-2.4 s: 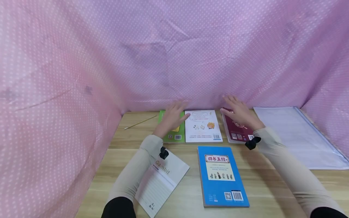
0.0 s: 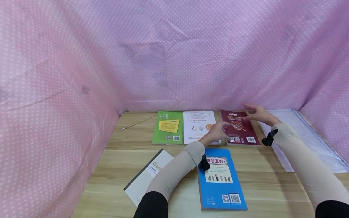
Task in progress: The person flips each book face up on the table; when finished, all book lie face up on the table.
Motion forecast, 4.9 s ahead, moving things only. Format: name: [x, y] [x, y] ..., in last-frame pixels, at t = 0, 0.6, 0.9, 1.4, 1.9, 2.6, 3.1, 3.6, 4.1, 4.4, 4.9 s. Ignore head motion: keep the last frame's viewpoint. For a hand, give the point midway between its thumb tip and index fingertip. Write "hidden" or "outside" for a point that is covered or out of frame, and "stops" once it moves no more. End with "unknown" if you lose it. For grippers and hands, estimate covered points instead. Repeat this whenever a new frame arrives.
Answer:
left hand: [231, 133] [229, 137] [228, 137] [229, 138] [229, 140] stops
right hand: [243, 111] [245, 115] [245, 116] [246, 118] [246, 117] [246, 117] [246, 114] [249, 109] [250, 104] [249, 104] [246, 104]

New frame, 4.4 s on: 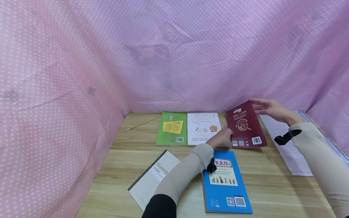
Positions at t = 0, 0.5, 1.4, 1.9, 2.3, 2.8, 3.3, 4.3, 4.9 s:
maroon comic book: [245, 126] [244, 125] [239, 123] [238, 123] [237, 122] [232, 122] [229, 122] [221, 124] [227, 126]
left hand: [233, 144] [234, 143] [233, 139] [240, 131] [239, 121] [232, 110] [229, 109] [215, 115] [218, 122]
right hand: [254, 105] [251, 105] [244, 107] [243, 107] [240, 107] [235, 112] [232, 117] [228, 126] [233, 128]

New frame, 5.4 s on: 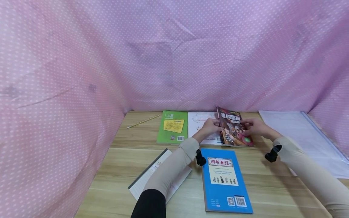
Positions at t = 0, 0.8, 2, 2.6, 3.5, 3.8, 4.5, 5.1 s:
maroon comic book: [234, 128] [239, 129] [243, 128] stops
left hand: [222, 126] [227, 130] [231, 132] [231, 133] [231, 134] [233, 133] [216, 129] [199, 127]
right hand: [241, 128] [248, 128] [254, 128] [255, 128] [255, 128] [253, 128] [238, 127] [223, 124]

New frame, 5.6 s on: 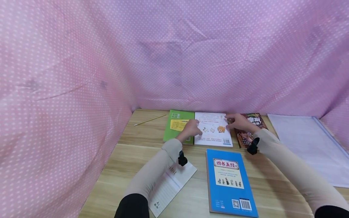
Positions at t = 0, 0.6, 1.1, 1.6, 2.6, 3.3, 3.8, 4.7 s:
left hand: [200, 129] [196, 135] [198, 139] stops
right hand: [226, 122] [223, 116] [223, 117] [224, 118] [225, 116] [229, 111] stops

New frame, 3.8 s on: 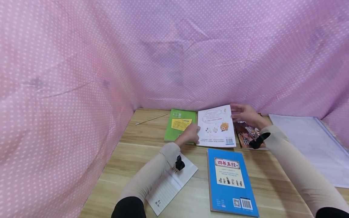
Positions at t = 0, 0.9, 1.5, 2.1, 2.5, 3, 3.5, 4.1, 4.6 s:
white book with cartoon cat: [216, 127] [215, 123] [217, 121] [215, 120] [214, 120] [213, 119] [207, 118] [200, 119] [196, 120]
left hand: [197, 140] [198, 140] [202, 141] [206, 136] [211, 127] [214, 114] [206, 110] [198, 110] [191, 111]
right hand: [230, 110] [230, 109] [227, 106] [222, 106] [220, 105] [218, 108] [209, 112] [202, 119] [200, 119]

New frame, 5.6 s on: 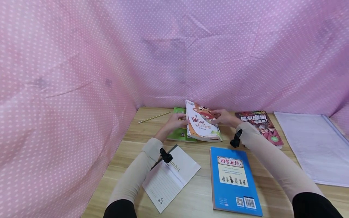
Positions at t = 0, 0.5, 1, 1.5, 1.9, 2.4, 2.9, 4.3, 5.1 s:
white book with cartoon cat: [202, 122] [206, 124] [214, 125] [218, 125] stops
left hand: [189, 119] [191, 124] [198, 126] [202, 125] [202, 128] [203, 128] [204, 129] [204, 125] [189, 119]
right hand: [210, 118] [216, 118] [224, 119] [229, 119] [230, 119] [231, 119] [231, 121] [230, 121] [220, 118]

